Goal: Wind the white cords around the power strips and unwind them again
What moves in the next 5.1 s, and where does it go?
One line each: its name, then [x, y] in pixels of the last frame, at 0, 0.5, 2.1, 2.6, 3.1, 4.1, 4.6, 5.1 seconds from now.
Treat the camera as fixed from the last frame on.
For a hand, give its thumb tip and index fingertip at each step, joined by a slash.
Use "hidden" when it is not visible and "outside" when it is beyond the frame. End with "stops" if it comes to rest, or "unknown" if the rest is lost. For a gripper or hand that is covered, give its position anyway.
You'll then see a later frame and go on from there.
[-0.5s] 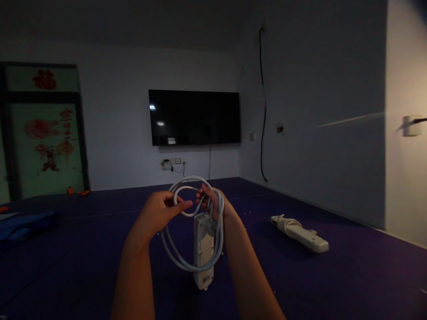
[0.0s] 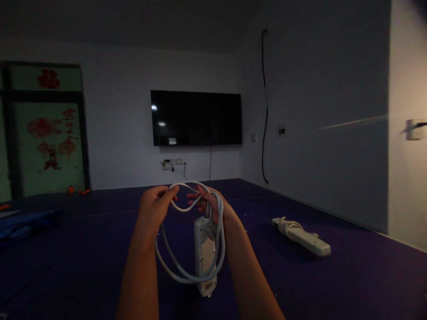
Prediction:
white power strip with blue sockets and cord: [206, 255] [206, 251] hidden [188, 254] [213, 240] [215, 247] [217, 249] [214, 250]
left hand: [178, 186]/[175, 200] [164, 184]/[159, 194] unknown

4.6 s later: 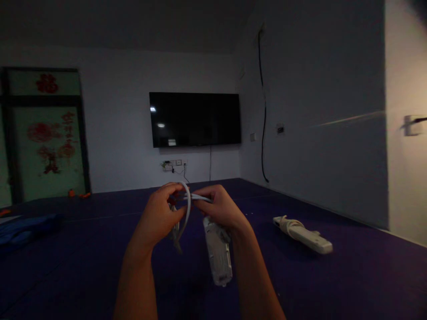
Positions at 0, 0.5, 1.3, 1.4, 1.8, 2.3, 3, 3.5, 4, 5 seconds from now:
white power strip with blue sockets and cord: [218, 249] [215, 251] [207, 257] [207, 258] [203, 257] [214, 238] [230, 240] [239, 226] [225, 241] [229, 249]
left hand: [188, 204]/[190, 191] [190, 204]/[193, 197] [184, 198]/[185, 193] [182, 199]/[184, 192] [181, 195]/[182, 190] [151, 178]/[141, 170] [104, 197]/[82, 194] [82, 191]/[70, 187] [178, 185]/[182, 186] [229, 216]/[228, 222]
right hand: [195, 203]/[189, 211] [198, 204]/[187, 206] [194, 193]/[188, 181] [192, 192]/[185, 184] [186, 190]/[184, 186] [214, 175]/[213, 177] [244, 171]/[245, 178] [258, 173]/[257, 178] [254, 177]/[248, 180] [219, 174]/[218, 178]

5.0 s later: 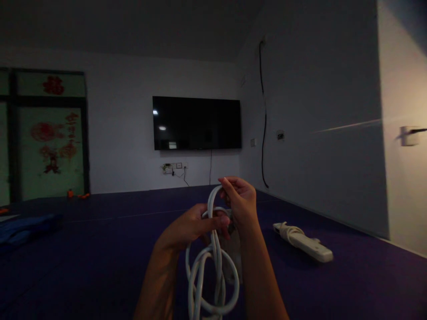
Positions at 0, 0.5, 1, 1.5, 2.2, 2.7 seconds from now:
white power strip with blue sockets and cord: [230, 253] [233, 256] [195, 258] [195, 261] [200, 252] [204, 251]
left hand: [230, 221]/[229, 226] [148, 183]/[148, 181] [135, 185]/[132, 185] [171, 207]/[168, 209] [211, 233]/[208, 203] [206, 231]/[207, 205]
right hand: [221, 179]/[219, 183] [229, 177]/[229, 182] [217, 179]/[214, 180] [203, 184]/[198, 172] [209, 181]/[208, 168] [200, 182]/[201, 168]

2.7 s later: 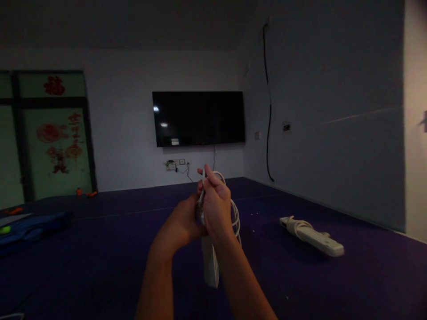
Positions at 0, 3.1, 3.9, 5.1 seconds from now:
white power strip with blue sockets and cord: [210, 253] outside [50, 319] [50, 319]
left hand: [212, 227]/[212, 201] [79, 300]/[90, 270] [196, 278]/[196, 267] [192, 280]/[180, 248]
right hand: [204, 178]/[204, 163] [212, 227]/[208, 232] [233, 254]/[241, 277] [223, 267]/[225, 236]

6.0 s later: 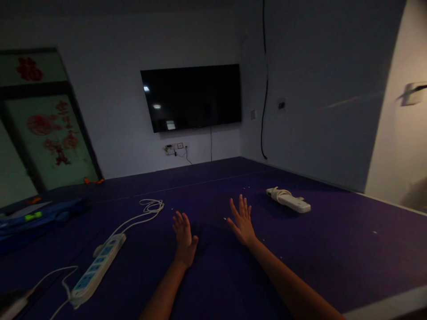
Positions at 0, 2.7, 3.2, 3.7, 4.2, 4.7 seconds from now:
white power strip with red switch and cord: [289, 200] [204, 237] [207, 237] [205, 238] stops
left hand: [198, 236]/[184, 214] [192, 229]/[203, 228] [199, 230]/[206, 225] [195, 230]/[205, 228] [197, 231]/[205, 227] [195, 230]/[202, 226]
right hand: [227, 218]/[232, 201] [208, 224]/[196, 235] [211, 223]/[200, 234] [210, 225]/[205, 237] [210, 225]/[206, 237] [209, 226]/[211, 244]

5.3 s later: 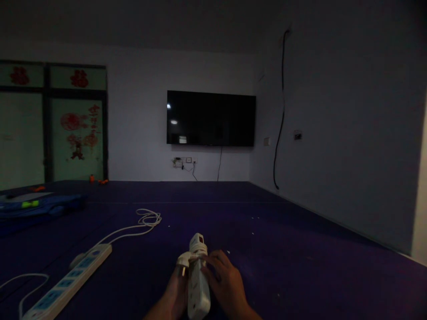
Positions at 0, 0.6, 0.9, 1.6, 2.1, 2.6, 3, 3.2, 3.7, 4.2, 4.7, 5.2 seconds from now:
left hand: [192, 253]/[200, 251] [196, 257]/[204, 268] stops
right hand: [204, 269]/[199, 262] [225, 246]/[224, 247] [228, 246]/[229, 245] [229, 251]/[227, 249] [213, 272]/[204, 259] [213, 272]/[203, 263] [218, 276]/[207, 272] [217, 276]/[207, 273] [216, 271]/[207, 270] [219, 262]/[209, 259] [220, 262]/[211, 262] [221, 264]/[214, 263]

